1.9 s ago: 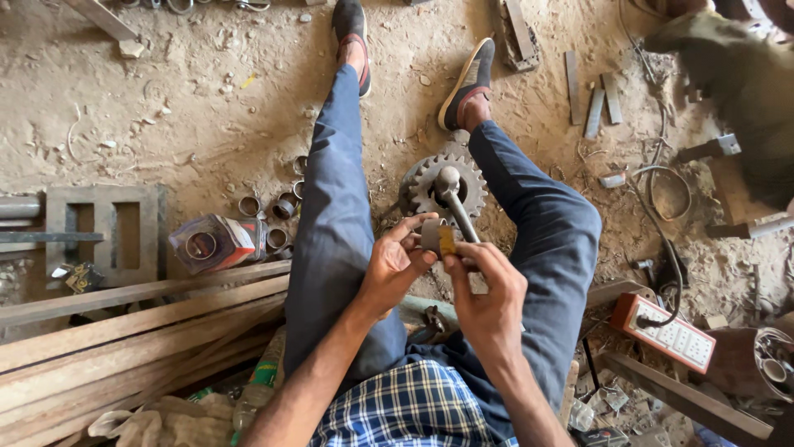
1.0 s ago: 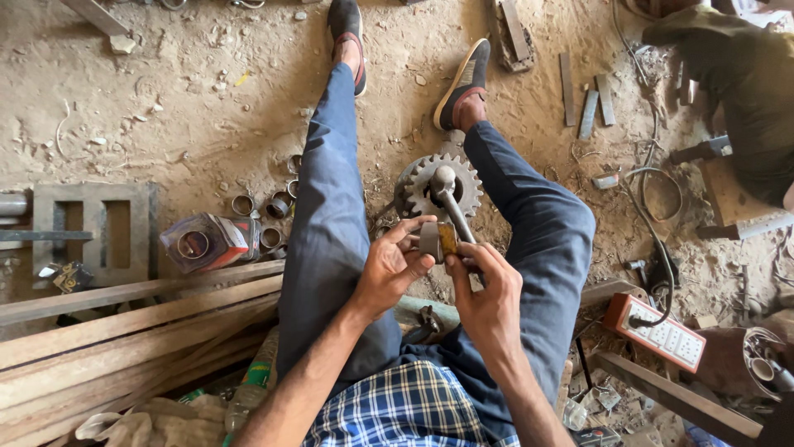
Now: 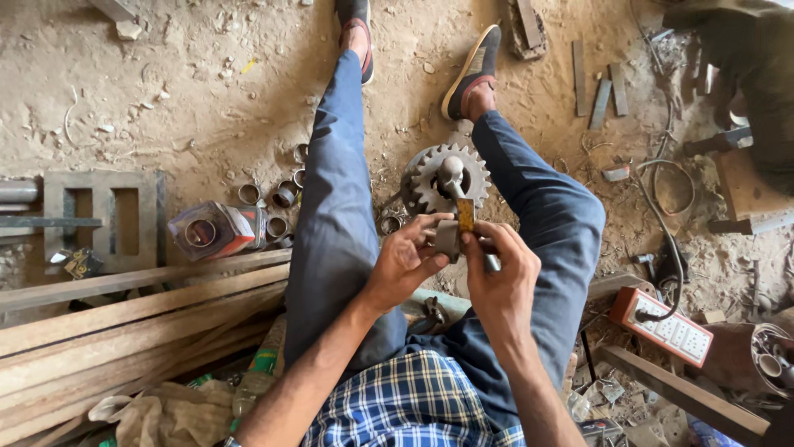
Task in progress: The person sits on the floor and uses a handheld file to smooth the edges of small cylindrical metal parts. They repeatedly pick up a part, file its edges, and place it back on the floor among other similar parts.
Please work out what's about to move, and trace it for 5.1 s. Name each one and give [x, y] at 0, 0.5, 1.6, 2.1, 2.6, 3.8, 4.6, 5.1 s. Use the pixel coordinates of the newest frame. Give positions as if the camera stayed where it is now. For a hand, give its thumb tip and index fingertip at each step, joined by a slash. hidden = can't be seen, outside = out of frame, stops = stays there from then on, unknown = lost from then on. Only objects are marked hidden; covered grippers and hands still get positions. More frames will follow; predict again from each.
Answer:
small yellow flat file blade: [466, 216] [454, 232] [419, 215] [421, 210] [412, 207] [492, 256] [535, 253] [526, 259]
short cylindrical metal ring: [447, 238] [436, 238] [246, 247] hidden hidden hidden hidden hidden
short cylindrical metal ring: hidden hidden hidden hidden hidden [474, 236] [508, 231] [500, 247]
left hand: [449, 262]/[450, 217] [441, 256]/[442, 212] [258, 242]/[232, 232] [298, 207]/[269, 193] [269, 181]/[239, 169] [473, 259]/[477, 201] [506, 250]/[508, 200] [511, 277]/[507, 225]
right hand: [468, 239]/[474, 231] [458, 246]/[465, 235] [426, 231]/[437, 207] [424, 225]/[432, 217] [413, 211]/[421, 206] [511, 275]/[507, 266] [547, 269]/[542, 254] [537, 269]/[536, 255]

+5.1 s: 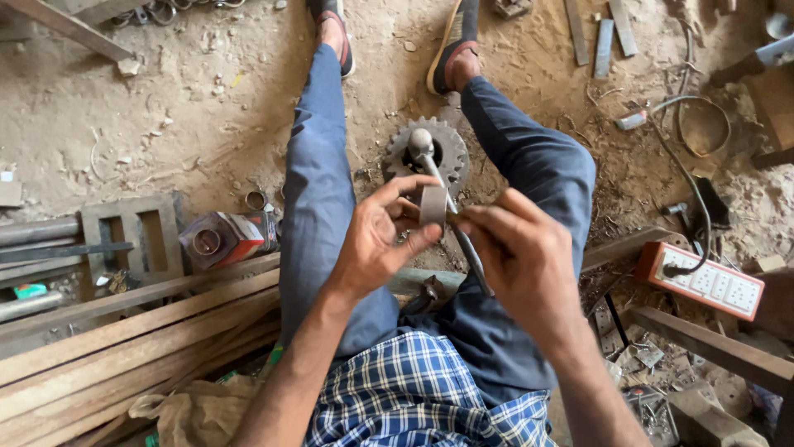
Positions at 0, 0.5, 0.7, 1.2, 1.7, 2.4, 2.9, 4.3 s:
small yellow flat file blade: [457, 217] [500, 200] [468, 211] [447, 239] [429, 239] [432, 252] hidden hidden
short cylindrical metal ring: [433, 209] [414, 210] [414, 206] [412, 217] [415, 221] [412, 222] [427, 242] [438, 259]
left hand: [444, 237]/[442, 185] [429, 229]/[410, 175] [428, 229]/[398, 175] [431, 252]/[398, 191] [414, 247]/[419, 202] [411, 246]/[419, 202] [433, 271]/[442, 221] [438, 298]/[449, 243]
right hand: [468, 226]/[468, 212] [516, 210]/[509, 193] [492, 222]/[490, 207] [462, 249]/[458, 237] [459, 262]/[444, 234] [461, 262]/[453, 250] [465, 271]/[468, 274] [479, 287]/[470, 289]

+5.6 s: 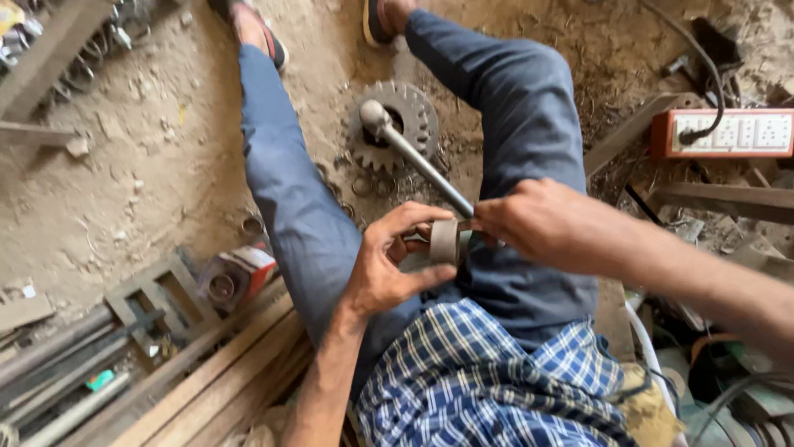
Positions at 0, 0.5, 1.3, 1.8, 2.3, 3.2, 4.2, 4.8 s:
small yellow flat file blade: [465, 225] [461, 213] [456, 195] [407, 186] [368, 179] [368, 176] [535, 138] [484, 159]
short cylindrical metal ring: [444, 243] [437, 243] [281, 230] [203, 284] [312, 238] hidden hidden hidden
short cylindrical metal ring: hidden hidden hidden hidden hidden hidden [330, 156] [348, 196]
left hand: [449, 274]/[446, 216] [446, 273]/[440, 214] [284, 242]/[278, 203] [204, 290]/[195, 284] [323, 234]/[317, 230] [352, 211]/[351, 206] [353, 145]/[321, 142] [362, 215]/[336, 169]
right hand: [473, 245]/[483, 244] [486, 263]/[472, 256] [478, 208]/[485, 220] [385, 195]/[374, 188] [383, 182]/[382, 175] [375, 178]/[380, 170] [538, 156]/[521, 149] [494, 173]/[482, 180]

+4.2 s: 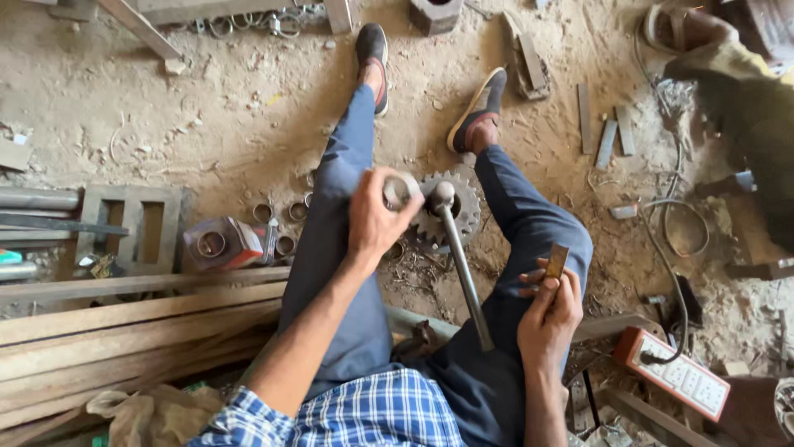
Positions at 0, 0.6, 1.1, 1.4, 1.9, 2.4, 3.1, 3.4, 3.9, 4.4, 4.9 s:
small yellow flat file blade: [556, 262] [511, 258] [445, 280] [466, 283] [471, 286] [499, 278] [525, 287] [531, 293] [492, 314] [454, 360] [481, 356]
short cylindrical metal ring: [399, 191] [403, 226] [429, 261] [436, 281] [436, 278] [456, 283] [471, 301] [474, 305] [459, 300] [445, 309] [415, 286]
left hand: [421, 194]/[400, 178] [408, 244]/[404, 202] [421, 285]/[434, 239] [434, 310]/[444, 264] [434, 308]/[444, 262] [465, 321]/[457, 262] [482, 336]/[475, 283] [482, 342]/[480, 275] [456, 315]/[473, 281] [433, 287]/[459, 310] [410, 279]/[440, 273]
right hand: [553, 275]/[540, 265] [515, 270]/[501, 272] [461, 293]/[464, 282] [470, 284]/[474, 282] [460, 292]/[462, 288] [494, 282]/[493, 280] [511, 296]/[511, 290] [516, 298]/[518, 291] [485, 306]/[489, 296] [452, 354]/[447, 344] [477, 332]/[484, 328]

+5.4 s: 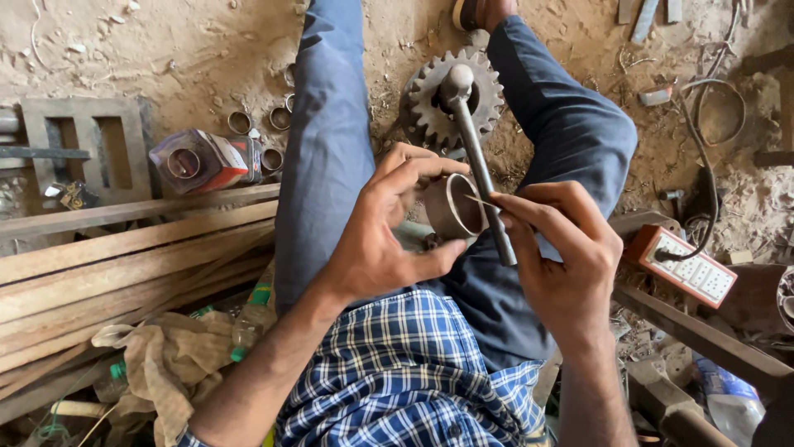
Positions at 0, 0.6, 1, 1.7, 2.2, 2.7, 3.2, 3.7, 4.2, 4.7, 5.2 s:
small yellow flat file blade: [485, 202] [467, 222] [512, 186] [447, 137] [429, 109] [453, 140] [442, 116] [422, 124] [490, 129] [455, 112] [418, 112]
short cylindrical metal ring: [455, 206] [457, 188] [452, 176] [419, 131] [422, 132] [429, 126] [428, 125] [430, 126] [432, 125] [429, 127] [429, 131]
left hand: [462, 247]/[468, 169] [461, 229]/[459, 155] [451, 212]/[452, 145] [441, 148]/[415, 101] [436, 153]/[421, 103] [447, 144]/[420, 101] [442, 149]/[425, 99] [445, 149]/[427, 102] [445, 149]/[428, 99] [449, 151]/[434, 102] [452, 153]/[419, 87]
right hand: [509, 212]/[505, 194] [470, 238]/[464, 234] [529, 186]/[509, 198] [457, 157]/[462, 142] [428, 125]/[431, 110] [458, 163]/[463, 148] [448, 122]/[445, 111] [452, 138]/[439, 117] [508, 141]/[506, 128] [476, 122]/[471, 110] [446, 125]/[439, 110]

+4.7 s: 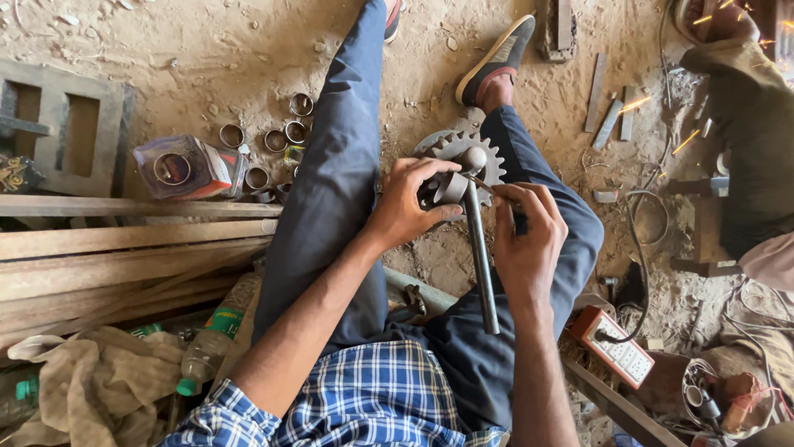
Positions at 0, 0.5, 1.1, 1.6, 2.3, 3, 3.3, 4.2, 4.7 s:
small yellow flat file blade: [485, 186] [449, 176] [526, 218] [521, 200] [467, 177] [507, 208] [470, 205] stops
short cylindrical metal ring: [449, 189] [447, 192] [449, 187] [449, 176] [447, 178] [446, 173] [421, 167] [404, 170] [402, 172]
left hand: [464, 215]/[458, 168] [464, 217]/[447, 151] [457, 209]/[457, 169] [448, 189]/[443, 165] [448, 193]/[445, 168] [444, 193]/[429, 182] [436, 184]/[411, 153] [423, 172]/[416, 171] [423, 174]/[414, 174]
right hand: [501, 199]/[501, 188] [472, 195]/[469, 180] [531, 231]/[536, 223] [510, 220]/[527, 208] [473, 193]/[474, 174] [499, 213]/[503, 212] [468, 220]/[468, 217] stops

